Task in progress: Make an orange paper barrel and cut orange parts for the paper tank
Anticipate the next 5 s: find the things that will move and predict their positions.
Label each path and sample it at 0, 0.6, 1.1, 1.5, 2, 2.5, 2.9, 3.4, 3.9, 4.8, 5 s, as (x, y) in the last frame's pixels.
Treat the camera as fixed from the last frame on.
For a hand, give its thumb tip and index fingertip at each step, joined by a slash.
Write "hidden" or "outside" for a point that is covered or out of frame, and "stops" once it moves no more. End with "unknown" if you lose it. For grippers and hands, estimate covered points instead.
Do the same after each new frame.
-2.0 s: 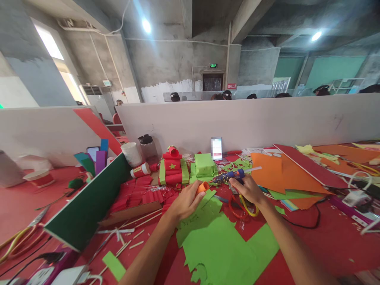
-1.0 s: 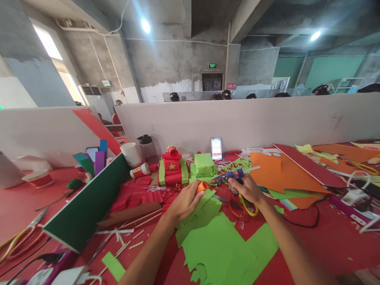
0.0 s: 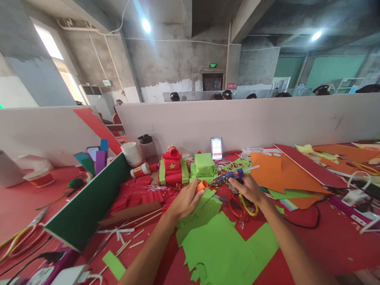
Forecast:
right hand: (229, 179)/(238, 188) (229, 180)/(238, 188) (227, 180)/(237, 190) (228, 178)/(237, 189) (228, 180)/(237, 190) (229, 178)/(238, 189) (229, 178)/(239, 188) (229, 179)/(239, 188) (227, 180)/(230, 190) (228, 177)/(236, 187) (228, 177)/(237, 187)

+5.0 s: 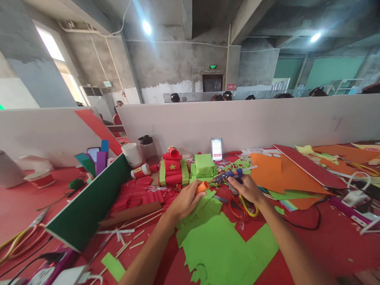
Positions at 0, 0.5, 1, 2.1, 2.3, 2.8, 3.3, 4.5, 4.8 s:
orange paper tube: (201, 188) (199, 182) (196, 180) (193, 179) (193, 179) (194, 179) (200, 186) (201, 188) (201, 189)
blue hot glue gun: (233, 175) (240, 169) (244, 174) (244, 182) stops
left hand: (206, 192)/(203, 191) (200, 187)/(201, 184) (199, 187)/(196, 178) (195, 185)/(194, 178) (195, 185)/(193, 177) (196, 186)/(194, 179) (201, 192)/(202, 182) (206, 197)/(206, 187) (207, 198)/(206, 187)
right hand: (228, 178)/(237, 188) (238, 185)/(239, 183) (248, 181)/(253, 185) (202, 218)/(199, 213) (205, 220)/(203, 216) (207, 220)/(208, 218) (215, 182)/(217, 182) (209, 184)/(211, 187) (209, 185)/(211, 187)

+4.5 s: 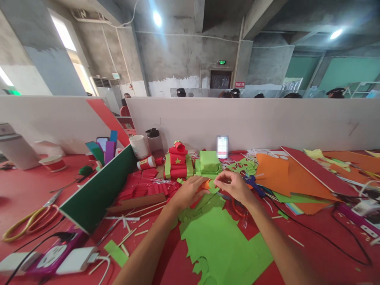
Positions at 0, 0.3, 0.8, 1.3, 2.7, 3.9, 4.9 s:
left hand: (211, 193)/(211, 183) (211, 194)/(211, 184) (211, 194)/(211, 183) (208, 189)/(208, 180) (209, 188)/(212, 173) (210, 189)/(213, 175) (207, 187)/(210, 172)
right hand: (214, 181)/(216, 183) (214, 181)/(216, 184) (214, 183)/(215, 178) (206, 190)/(210, 179) (210, 183)/(210, 179) (211, 182)/(210, 180) (207, 188)/(208, 177)

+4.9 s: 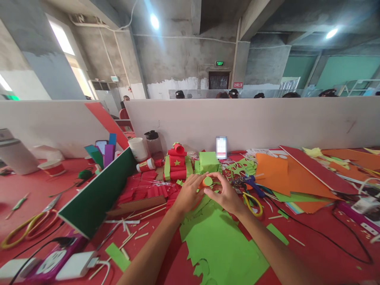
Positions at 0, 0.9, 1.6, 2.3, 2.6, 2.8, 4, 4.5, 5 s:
orange paper tube: (204, 183) (212, 190) (212, 184) (212, 190) (212, 190) (212, 191) (211, 191) stops
left hand: (206, 188)/(209, 173) (213, 188)/(211, 174) (212, 184)/(210, 179) (213, 189)/(210, 189) (214, 190)/(211, 190) (215, 191)/(211, 190) (214, 193)/(215, 188) (213, 192)/(215, 187) (212, 187)/(211, 185)
right hand: (206, 190)/(207, 178) (214, 178)/(212, 175) (213, 180)/(218, 178) (214, 181)/(216, 169) (214, 182)/(215, 173) stops

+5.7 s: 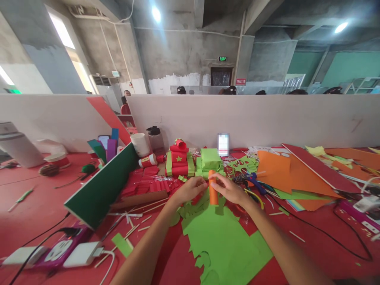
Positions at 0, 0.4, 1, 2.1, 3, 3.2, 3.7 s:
left hand: (210, 185)/(206, 189) (193, 204)/(196, 198) (191, 205)/(193, 203) (202, 227)/(204, 217) (207, 217)/(209, 209) (195, 189)/(197, 190) (199, 206)/(202, 191)
right hand: (212, 184)/(209, 181) (213, 191)/(207, 184) (212, 194)/(206, 188) (214, 192)/(211, 190) (219, 188)/(215, 187) (220, 185)/(216, 186) (213, 193)/(208, 193)

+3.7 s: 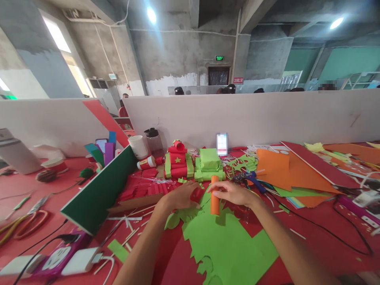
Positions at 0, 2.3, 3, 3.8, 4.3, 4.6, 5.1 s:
orange paper tube: (215, 196) (203, 194) (203, 191) (198, 176) (196, 165) stops
notched orange paper sheet: (274, 169) (272, 163) (249, 155) (255, 152) (258, 153) (257, 159) (239, 177)
left hand: (199, 207)/(202, 191) (207, 194)/(205, 189) (207, 185)/(205, 184) (198, 171)/(197, 172) (197, 162)/(197, 163) (200, 158)/(198, 161) (215, 199)/(217, 195)
right hand: (213, 194)/(207, 193) (278, 166)/(276, 164) (259, 167)/(260, 166) (266, 161)/(270, 156) (271, 161)/(275, 157) (268, 163)/(271, 160) (250, 170)/(249, 166)

